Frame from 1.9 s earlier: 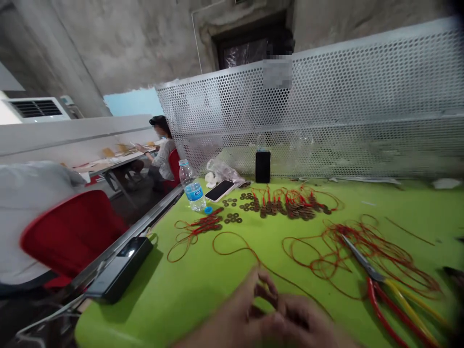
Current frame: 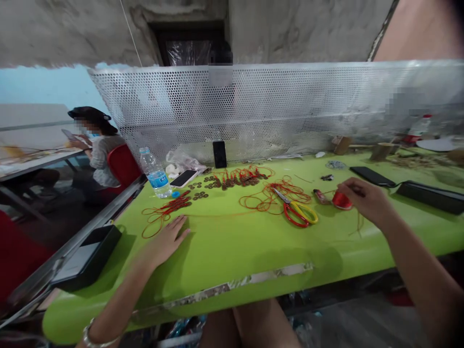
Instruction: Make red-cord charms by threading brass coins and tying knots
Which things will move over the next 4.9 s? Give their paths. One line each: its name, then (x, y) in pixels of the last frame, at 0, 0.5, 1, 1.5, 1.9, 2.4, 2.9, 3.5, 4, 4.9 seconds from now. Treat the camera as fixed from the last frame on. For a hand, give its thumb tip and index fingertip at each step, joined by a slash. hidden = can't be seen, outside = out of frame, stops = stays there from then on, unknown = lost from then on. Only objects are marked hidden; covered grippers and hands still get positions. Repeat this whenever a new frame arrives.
long red cord: (254, 215) (232, 234) (231, 239) (229, 244) (230, 242) (228, 241) (228, 241) (227, 242) (227, 241) (239, 198)
left hand: (187, 230)/(185, 217) (138, 269)/(145, 252) (150, 264)/(157, 250) (247, 198)/(246, 204) (237, 196)/(238, 205) (236, 197)/(238, 206) (234, 195)/(238, 201) (234, 195)/(238, 200) (232, 195)/(235, 202) (232, 203)/(232, 211)
right hand: (335, 187)/(339, 193) (325, 210)/(331, 218) unknown

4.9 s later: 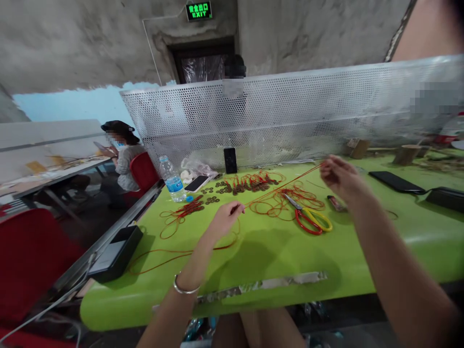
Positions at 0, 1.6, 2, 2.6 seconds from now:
long red cord: (250, 203) (223, 226) (222, 224) (228, 250)
left hand: (244, 208)/(243, 216) (106, 251)/(109, 249) (103, 248)/(106, 245) (105, 238)/(109, 236)
right hand: (322, 163)/(326, 160) (323, 199)/(325, 199) (327, 201)/(330, 198) (341, 209)/(338, 205)

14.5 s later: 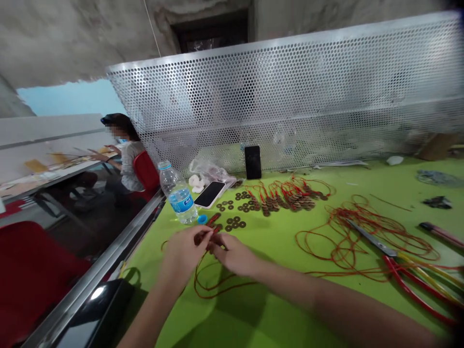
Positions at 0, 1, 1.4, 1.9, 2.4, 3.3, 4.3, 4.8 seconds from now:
long red cord: (236, 283) (229, 300) (231, 298) (232, 300) (230, 301) (231, 301) (233, 300) (233, 298)
left hand: (210, 232)/(213, 235) (212, 238)/(212, 238) (217, 236)/(217, 228) (216, 233)/(213, 235) (220, 235)/(220, 231) (215, 234)/(211, 234) stops
right hand: (206, 245)/(204, 254) (217, 238)/(220, 257) (217, 233)/(221, 251) (216, 237)/(222, 255) (221, 235)/(225, 250) (216, 239)/(212, 244) (215, 235)/(214, 247) (214, 234)/(213, 241)

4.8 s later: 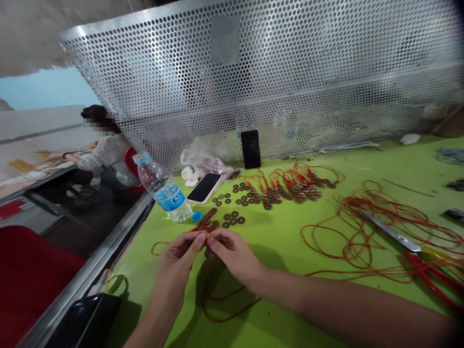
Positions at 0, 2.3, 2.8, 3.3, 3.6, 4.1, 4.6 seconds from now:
long red cord: (231, 316) (267, 290) (269, 297) (268, 292) (247, 310) (243, 318) (247, 314)
left hand: (209, 236)/(206, 237) (208, 233)/(206, 232) (210, 239)/(207, 235) (213, 237)/(212, 234) (227, 249)/(225, 247) (228, 252)/(227, 255) (226, 249)/(226, 252)

